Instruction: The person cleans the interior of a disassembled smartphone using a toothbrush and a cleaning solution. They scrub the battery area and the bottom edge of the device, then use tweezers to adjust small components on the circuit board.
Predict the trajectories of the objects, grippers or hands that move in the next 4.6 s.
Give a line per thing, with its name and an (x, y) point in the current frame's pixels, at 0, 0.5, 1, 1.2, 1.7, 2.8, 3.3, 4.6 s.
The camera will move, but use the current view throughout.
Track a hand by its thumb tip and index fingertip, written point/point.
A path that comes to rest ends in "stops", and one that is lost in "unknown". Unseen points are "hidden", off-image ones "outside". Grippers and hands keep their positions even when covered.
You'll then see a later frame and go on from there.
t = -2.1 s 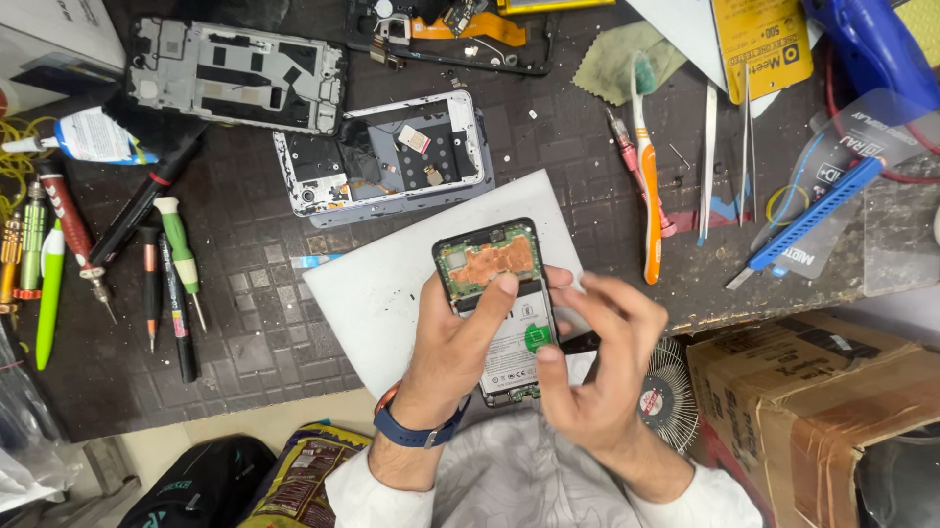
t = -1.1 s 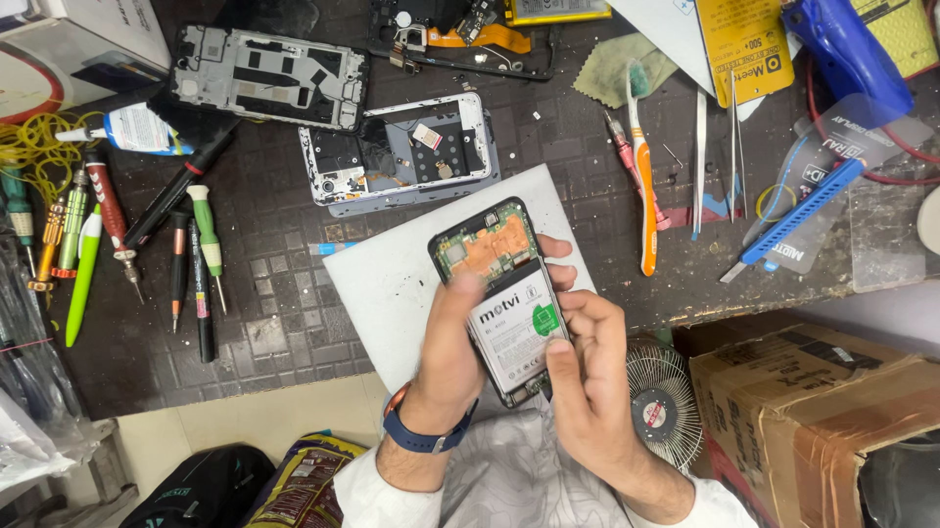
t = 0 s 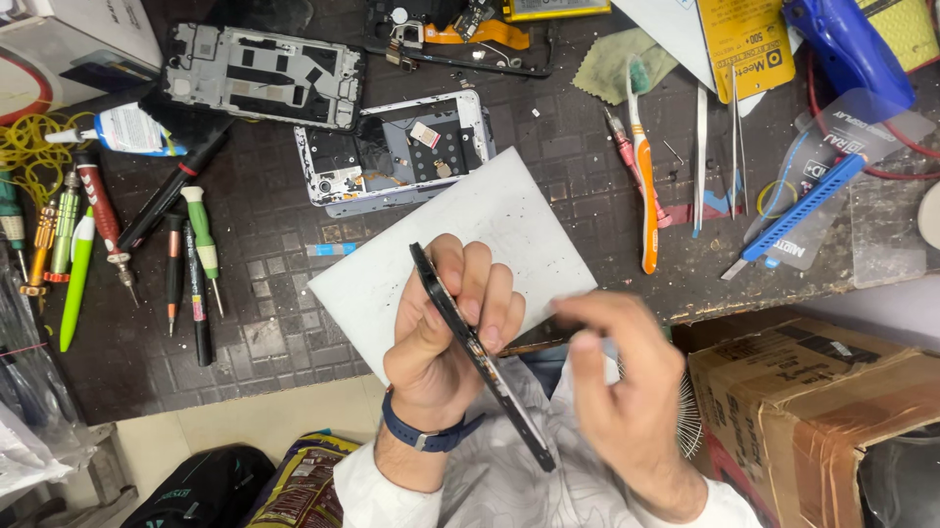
opened black smartphone with battery: (482, 356) (478, 313) (487, 302) (487, 311) (492, 307) (496, 287) (496, 291) (494, 309)
long steel tweezers: (699, 157) (699, 157) (699, 157) (699, 157) (687, 144) (761, 143) (642, 193) (638, 288)
blue utility knife: (796, 214) (796, 214) (796, 214) (796, 214) (811, 213) (804, 232) stops
left hand: (425, 316)/(448, 293) (444, 250)/(468, 238) (465, 243)/(484, 231) (464, 249)/(483, 236) (473, 249)/(489, 226) (489, 243)/(479, 215) (486, 248)/(473, 219) (460, 235)/(485, 228)
right hand: (583, 331)/(568, 309) (531, 372)/(546, 305) (709, 245)/(727, 222) (701, 200)/(723, 189) (689, 198)/(708, 189) (712, 188)/(695, 192) (575, 192)/(588, 184) (561, 293)/(574, 275)

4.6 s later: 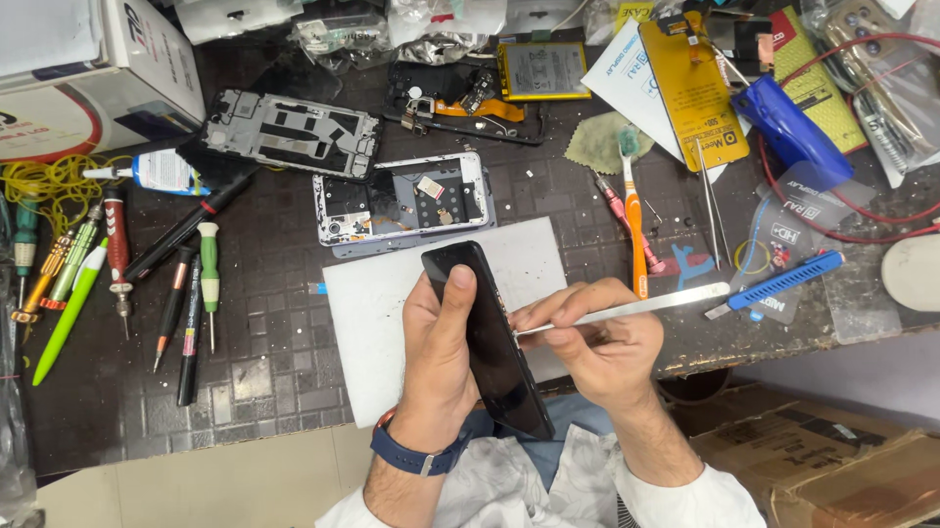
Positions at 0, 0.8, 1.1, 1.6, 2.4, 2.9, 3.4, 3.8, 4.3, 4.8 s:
opened black smartphone with battery: (489, 342) (487, 339) (487, 339) (487, 339) (488, 338) (487, 339) (488, 338) (480, 351) (421, 371) (413, 376)
long steel tweezers: (624, 309) (624, 306) (626, 308) (628, 307) (628, 308) (627, 308) (629, 306) (632, 291) (629, 253) (597, 214)
left hand: (459, 267)/(482, 267) (459, 272)/(482, 274) (461, 274)/(480, 271) (461, 272)/(483, 273) (461, 273)/(481, 275) (462, 274)/(481, 272) (462, 273)/(481, 271) (444, 282)/(460, 293) (372, 276)/(416, 310) (368, 279)/(409, 316)
right hand: (554, 327)/(566, 312) (549, 332)/(563, 317) (550, 334)/(564, 318) (551, 334)/(563, 318) (551, 329)/(565, 317) (549, 330)/(564, 317) (552, 330)/(567, 317) (558, 316)/(572, 298) (575, 274)/(572, 265) (578, 267)/(621, 203)

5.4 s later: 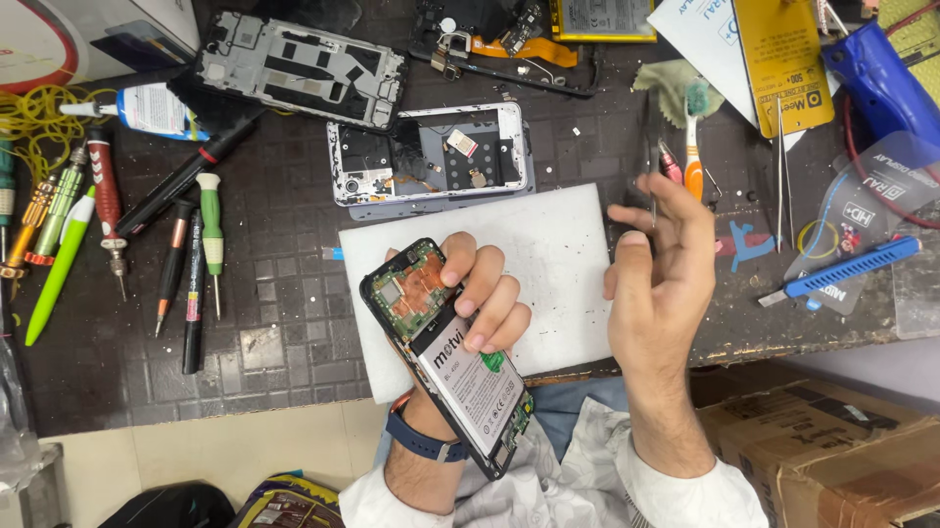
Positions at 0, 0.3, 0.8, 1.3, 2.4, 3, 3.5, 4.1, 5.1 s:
opened black smartphone with battery: (448, 355) (445, 355) (633, 426) (501, 411) (471, 377) (569, 360) (573, 353) (581, 352) (575, 345)
long steel tweezers: (652, 158) (649, 154) (641, 161) (652, 177) stops
orange and white toothbrush: (693, 173) (693, 173) (693, 173) (693, 173) (693, 173) (693, 173) (693, 173) (696, 185) (629, 511)
left hand: (394, 246)/(444, 288) (397, 247)/(441, 287) (647, 430)/(587, 374) (431, 305)/(480, 335) (461, 272)/(496, 259) (494, 276)/(508, 226) (587, 367)/(545, 266) (589, 390)/(589, 369) (574, 381)/(588, 354)
right hand: (635, 237)/(659, 182) (628, 239)/(639, 186) (619, 233)/(625, 188) (614, 235)/(610, 200) (524, 466)/(514, 453) (600, 443)/(616, 432) (581, 427)/(600, 409) (679, 273)/(718, 266) (598, 525)/(598, 498)

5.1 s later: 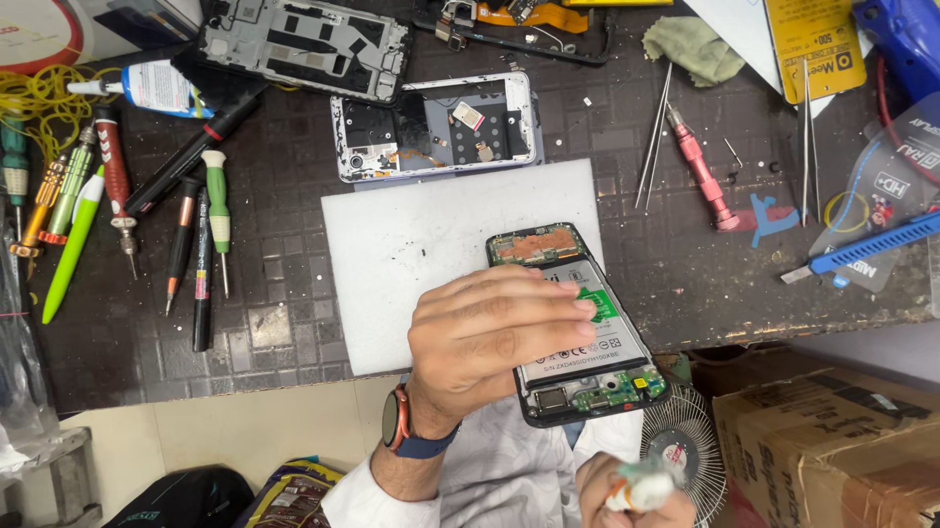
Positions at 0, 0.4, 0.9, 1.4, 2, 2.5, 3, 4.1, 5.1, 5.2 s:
orange and white toothbrush: (634, 496) (603, 493) (565, 474) (567, 472) (575, 472) (569, 486) (578, 481) (568, 476) (576, 472) (565, 475)
right hand: (601, 508)/(602, 482) (608, 475)/(587, 491) (578, 485)/(576, 456) (574, 477)/(577, 449) (569, 497)/(563, 453) (568, 507)/(569, 496) (574, 498)/(562, 456) (578, 494)/(560, 465) (582, 494)/(590, 455) (572, 486)/(574, 455)

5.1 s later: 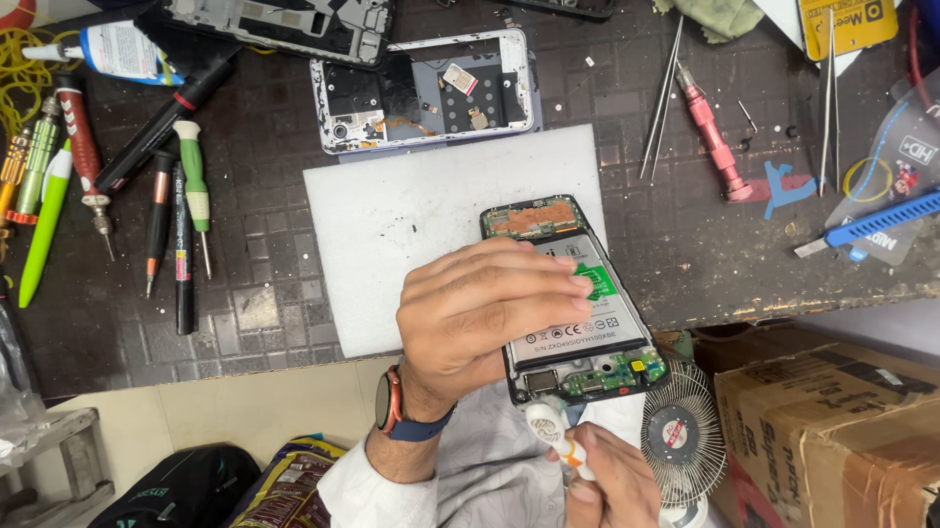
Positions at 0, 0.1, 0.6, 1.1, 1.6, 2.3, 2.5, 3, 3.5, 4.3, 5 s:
long steel tweezers: (661, 101) (661, 101) (661, 101) (661, 101) (661, 101) (661, 101) (661, 101) (661, 101) (671, 57) (730, 68) hidden
orange and white toothbrush: (573, 455) (561, 458) (590, 457) (558, 465) (777, 426) (767, 177) (718, 81) stops
pink precision screwdriver: (712, 133) (712, 133) (712, 133) (712, 133) (712, 133) (712, 133) (712, 133) (712, 133) (723, 154) (743, 191) (789, 108)
left hand: (573, 341)/(582, 309) (575, 339)/(584, 311) (572, 336)/(582, 309) (571, 340)/(579, 308) (572, 337)/(581, 304) (580, 324)/(574, 296) (577, 319)/(568, 296) (580, 317)/(572, 294) (581, 318)/(569, 295) (571, 351)/(556, 352) (593, 358)/(588, 359)
right hand: (581, 474)/(589, 435) (570, 466)/(573, 435) (579, 468)/(600, 445) (565, 480)/(583, 446) (707, 488)/(712, 437) (760, 277)/(822, 243) (762, 270)/(831, 214) (641, 154)/(643, 99) (650, 100)/(689, 59) (742, 104)/(699, 74) (874, 158)/(880, 134)

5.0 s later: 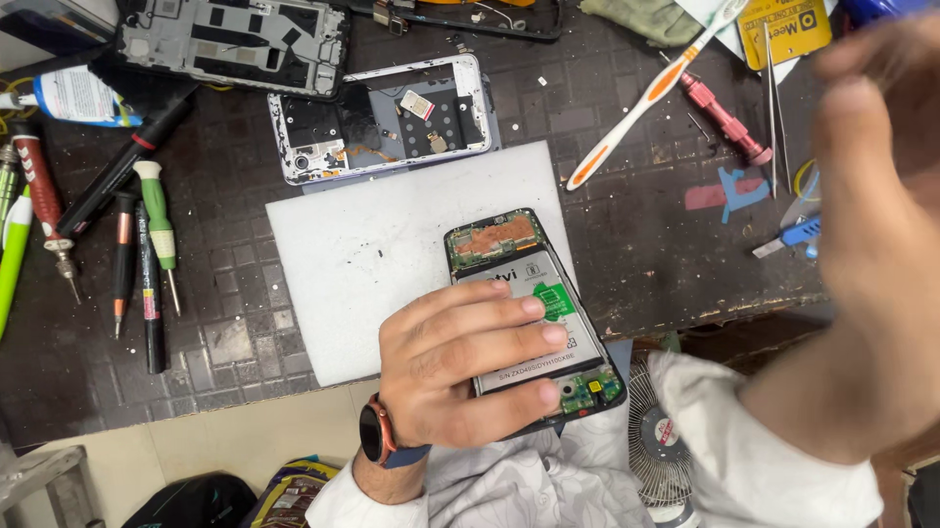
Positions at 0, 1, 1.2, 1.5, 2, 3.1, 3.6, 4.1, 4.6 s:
long steel tweezers: hidden (675, 499) (673, 498) (672, 495) (655, 497) (564, 482) (606, 493) (694, 505) (679, 508)
left hand: (563, 380)/(556, 384) (562, 399)/(566, 400) (563, 396)/(564, 397) (565, 396)/(566, 397) (565, 392)/(567, 398) (576, 386)/(582, 398) (570, 387)/(566, 392) (563, 384)/(563, 392) (572, 383)/(570, 397)
right hand: (811, 166)/(814, 143) (645, 478)/(689, 470) (659, 465)/(696, 466) (648, 470)/(683, 465) (622, 467)/(655, 454) (532, 456)/(512, 492) (564, 488)/(644, 480) (633, 465)/(684, 446) (601, 456)/(668, 452)

